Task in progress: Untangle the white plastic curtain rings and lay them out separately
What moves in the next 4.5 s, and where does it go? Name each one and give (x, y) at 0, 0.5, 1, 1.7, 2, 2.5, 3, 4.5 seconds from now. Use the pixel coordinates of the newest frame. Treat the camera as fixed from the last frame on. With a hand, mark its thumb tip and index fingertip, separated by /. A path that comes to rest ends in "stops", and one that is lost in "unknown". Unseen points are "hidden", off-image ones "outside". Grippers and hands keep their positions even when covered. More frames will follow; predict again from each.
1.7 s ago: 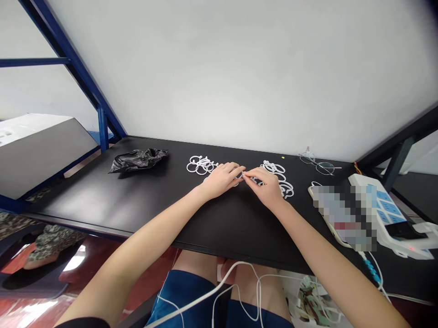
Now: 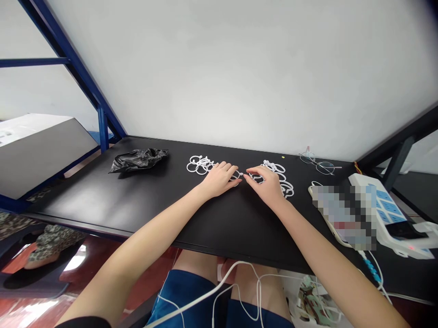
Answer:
white plastic curtain ring: (258, 179) (258, 179) (256, 177) (258, 177) (256, 177) (241, 177) stops
left hand: (241, 180)/(238, 171) (238, 178)/(236, 169) (233, 174)/(233, 168) (238, 176)/(241, 173) (241, 179)/(242, 173) (244, 181)/(242, 174) (244, 185)/(243, 171) (243, 181)/(242, 170)

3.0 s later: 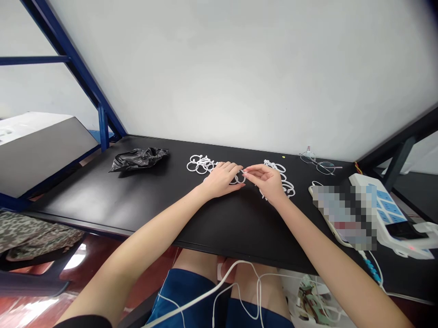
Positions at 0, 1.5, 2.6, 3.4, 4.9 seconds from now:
left hand: (244, 184)/(243, 171) (243, 180)/(243, 169) (243, 179)/(245, 166) (240, 180)/(240, 178) (240, 178)/(237, 179)
right hand: (244, 176)/(247, 171) (247, 173)/(248, 170) (246, 177)/(245, 177) (245, 178)/(242, 177) (244, 179)/(241, 180)

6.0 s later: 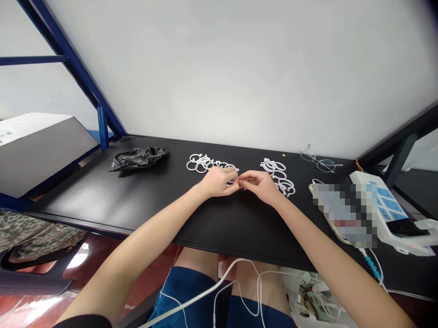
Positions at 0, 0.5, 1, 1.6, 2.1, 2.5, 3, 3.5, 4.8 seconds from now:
left hand: (235, 180)/(232, 184) (235, 181)/(231, 185) (235, 181)/(231, 186) (234, 181)/(229, 187) (234, 182)/(228, 188) (234, 182)/(229, 187) (234, 181)/(229, 187) (232, 178)/(228, 184) (226, 168)/(222, 167)
right hand: (238, 183)/(237, 181) (238, 184)/(237, 183) (237, 185)/(236, 183) (237, 186)/(236, 184) (238, 186)/(237, 185) (237, 186)/(237, 185) (237, 185)/(237, 184) (243, 175)/(243, 180) (254, 181)/(251, 180)

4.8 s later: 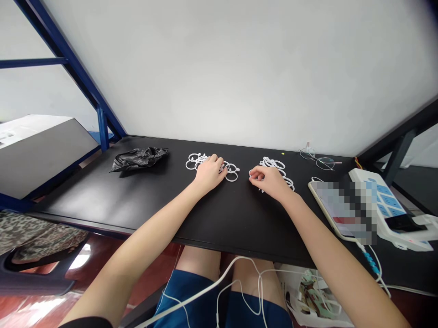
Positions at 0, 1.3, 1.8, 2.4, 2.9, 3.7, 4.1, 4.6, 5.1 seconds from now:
white plastic curtain ring: hidden (258, 171) (256, 170) (247, 167) (243, 170) (240, 171) stops
left hand: (225, 167)/(222, 167) (232, 167)/(234, 164) (232, 167)/(234, 165) (243, 179)/(245, 166) (246, 181)/(248, 160) (240, 175)/(246, 166) (245, 178)/(247, 167) stops
right hand: (253, 180)/(251, 178) (253, 175)/(250, 174) (253, 173)/(253, 174) (253, 165)/(254, 167) (251, 163)/(253, 165) (247, 166)/(249, 167) (246, 167)/(249, 168) stops

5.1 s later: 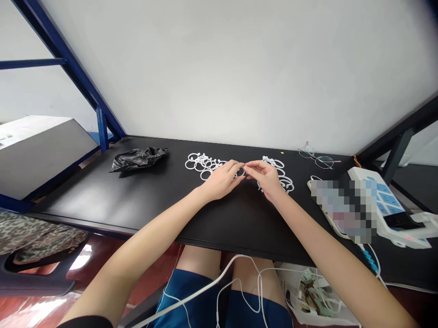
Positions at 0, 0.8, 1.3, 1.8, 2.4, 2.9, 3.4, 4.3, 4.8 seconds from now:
white plastic curtain ring: (240, 172) (238, 174) (238, 174) (238, 174) (238, 173) (233, 176) (230, 178) stops
left hand: (244, 177)/(247, 167) (244, 175)/(244, 179) (243, 175)/(245, 176) (243, 176)/(246, 174) (241, 173)/(245, 173) (243, 173)/(234, 182) (237, 173)/(227, 182) stops
right hand: (244, 168)/(245, 166) (244, 167)/(245, 168) (244, 168)/(247, 169) (244, 168)/(247, 167) (245, 169)/(247, 183) (242, 174)/(248, 185) (240, 175)/(244, 187) stops

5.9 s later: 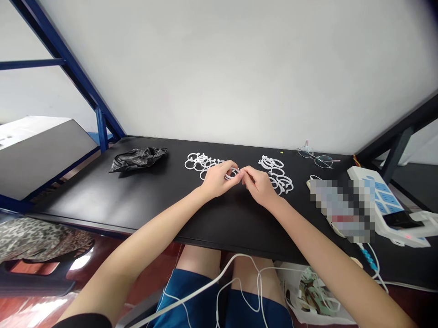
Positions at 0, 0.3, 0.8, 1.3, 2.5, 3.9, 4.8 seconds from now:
white plastic curtain ring: (233, 174) (233, 173) (234, 174) (233, 174) (214, 163) stops
left hand: (242, 174)/(237, 172) (244, 175)/(235, 170) (242, 173)/(238, 175) (229, 171)/(238, 170) (211, 166)/(218, 158) (218, 162)/(223, 161) (219, 163)/(224, 165)
right hand: (242, 173)/(240, 179) (242, 173)/(241, 178) (243, 172)/(241, 176) (241, 172)/(239, 173) (269, 165)/(270, 162) (264, 164)/(263, 165) (265, 163)/(265, 164)

